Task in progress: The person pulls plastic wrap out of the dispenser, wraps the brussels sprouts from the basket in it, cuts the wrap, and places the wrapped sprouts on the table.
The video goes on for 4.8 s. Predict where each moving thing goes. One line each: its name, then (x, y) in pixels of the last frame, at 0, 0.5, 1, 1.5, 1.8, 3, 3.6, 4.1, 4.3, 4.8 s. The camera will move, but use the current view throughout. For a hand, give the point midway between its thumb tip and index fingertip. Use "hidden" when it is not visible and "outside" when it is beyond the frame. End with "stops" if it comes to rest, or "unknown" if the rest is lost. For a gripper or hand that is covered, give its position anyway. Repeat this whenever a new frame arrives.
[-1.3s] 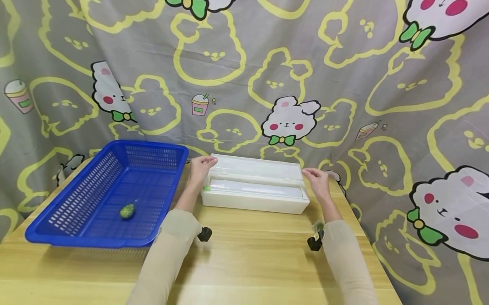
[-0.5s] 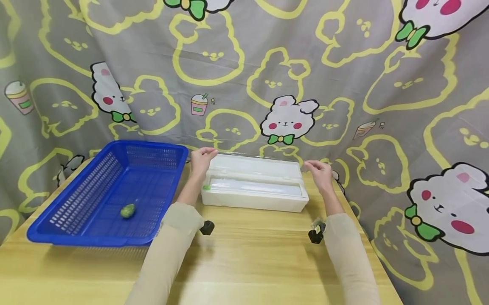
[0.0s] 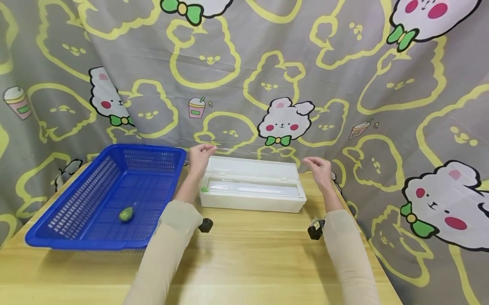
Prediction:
clear plastic wrap sheet: (257, 170) (257, 168) (258, 165) (258, 164) (258, 163) (262, 157) (262, 155) (263, 155) (264, 155) (264, 159)
left hand: (215, 146) (216, 140) (216, 136) (216, 131) (216, 128) (216, 115) (217, 111) (215, 111) (215, 111) (213, 123)
right hand: (306, 160) (309, 154) (311, 150) (313, 145) (314, 142) (326, 129) (330, 127) (334, 127) (336, 127) (338, 136)

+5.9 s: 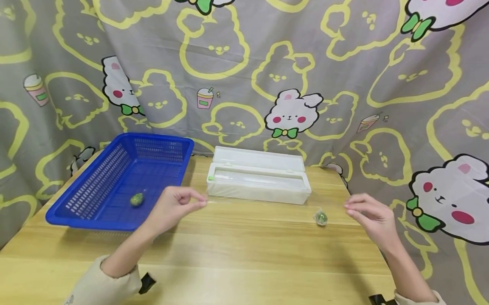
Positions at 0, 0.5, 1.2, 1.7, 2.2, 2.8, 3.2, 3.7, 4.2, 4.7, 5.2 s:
clear plastic wrap sheet: (267, 193) (263, 214) (259, 223) stops
left hand: (206, 205) (201, 241) (201, 262) (201, 273) (197, 277) (191, 280) (217, 250) (212, 247) (215, 242) (212, 240) (210, 239)
right hand: (350, 214) (336, 247) (318, 269) (311, 272) (307, 276) (305, 261) (303, 258) (305, 254) (304, 247) stops

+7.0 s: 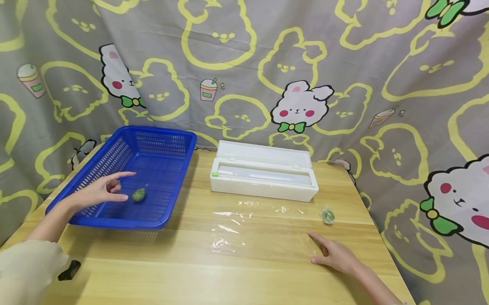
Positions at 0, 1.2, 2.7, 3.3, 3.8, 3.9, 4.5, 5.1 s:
green brussels sprout: (139, 195) (139, 195) (170, 172) (214, 190) (243, 208) (248, 212) (264, 228) (266, 231)
left hand: (129, 186) (141, 197) (171, 174) (216, 193) (247, 212) (252, 217) (266, 234) (269, 237)

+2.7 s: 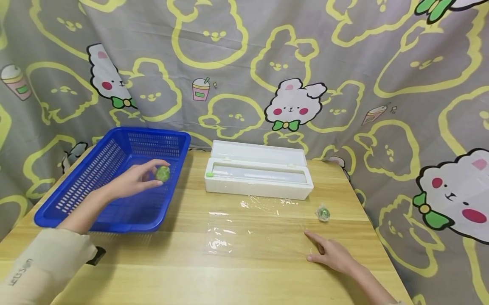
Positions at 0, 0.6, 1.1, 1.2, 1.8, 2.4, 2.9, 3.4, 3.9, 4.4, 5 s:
green brussels sprout: (163, 174) (208, 191) (237, 208) (243, 212) (260, 228) stops
left hand: (164, 175) (210, 193) (241, 212) (247, 217) (262, 233) (264, 236) (264, 231) (259, 229) (230, 240) (210, 250) (207, 257)
right hand: (307, 247) (307, 247) (307, 246) (307, 246) (307, 246) (307, 246) (307, 247) (306, 247) (307, 246) (307, 247) (309, 260)

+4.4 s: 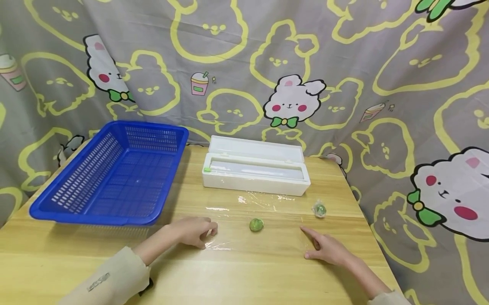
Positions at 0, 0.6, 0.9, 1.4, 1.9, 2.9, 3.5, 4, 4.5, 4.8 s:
clear plastic wrap sheet: (256, 217) (256, 217) (256, 217) (256, 212) (256, 209) (256, 208) (257, 208) (257, 206) (256, 204) (256, 202)
left hand: (207, 245) (204, 252) (208, 247) (210, 231) (210, 219) (206, 223) (212, 219) (227, 219) (255, 224) (255, 220)
right hand: (303, 243) (304, 255) (302, 257) (306, 240) (302, 230) (301, 232) (305, 231) (307, 225) (266, 226) (259, 224)

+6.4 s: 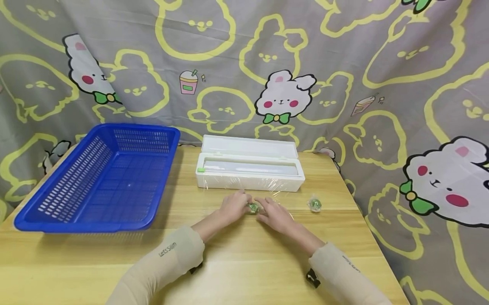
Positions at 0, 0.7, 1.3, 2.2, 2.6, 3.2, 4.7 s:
green brussels sprout: (253, 208) (252, 203) (250, 201) (250, 197) stops
left hand: (251, 210) (250, 203) (249, 202) (247, 201) (246, 197) (236, 188) (207, 168)
right hand: (255, 209) (253, 206) (253, 202) (254, 200) (254, 198) (254, 197) (247, 187)

